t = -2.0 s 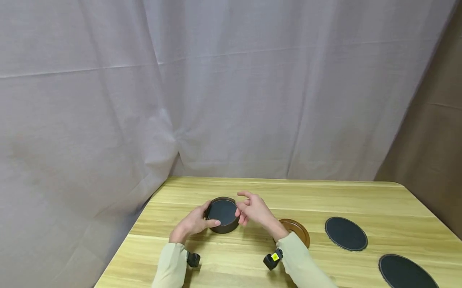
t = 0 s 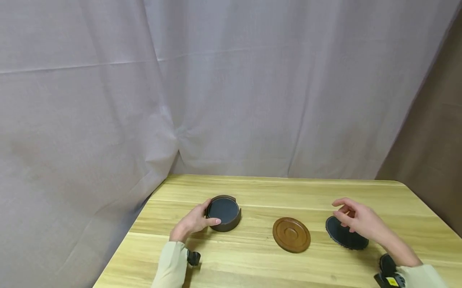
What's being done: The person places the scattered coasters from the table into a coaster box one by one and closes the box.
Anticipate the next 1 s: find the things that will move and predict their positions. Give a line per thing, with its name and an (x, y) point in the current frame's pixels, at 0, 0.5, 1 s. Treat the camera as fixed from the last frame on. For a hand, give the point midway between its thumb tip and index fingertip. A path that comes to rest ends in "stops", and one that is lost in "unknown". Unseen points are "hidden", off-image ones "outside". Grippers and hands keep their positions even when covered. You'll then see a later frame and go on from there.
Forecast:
right hand: (338, 209) (350, 213) (355, 220)

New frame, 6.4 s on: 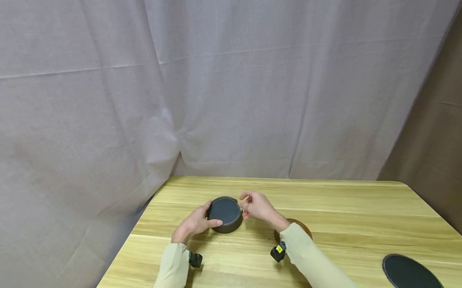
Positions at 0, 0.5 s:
right hand: (248, 202) (274, 203)

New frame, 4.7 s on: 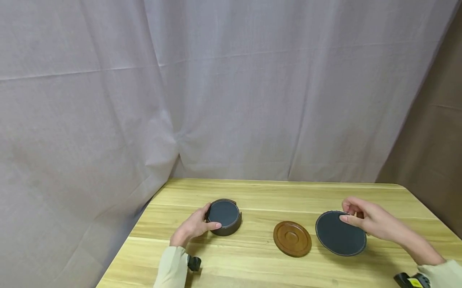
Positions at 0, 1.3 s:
black round coaster: (341, 233) (254, 207)
right hand: (349, 215) (273, 197)

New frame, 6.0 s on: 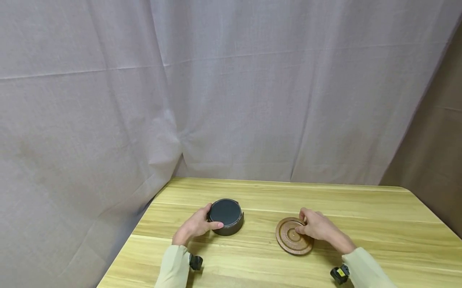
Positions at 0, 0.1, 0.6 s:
round brown wooden lid: (295, 236) (293, 234) (281, 219)
right hand: (304, 225) (303, 222) (296, 205)

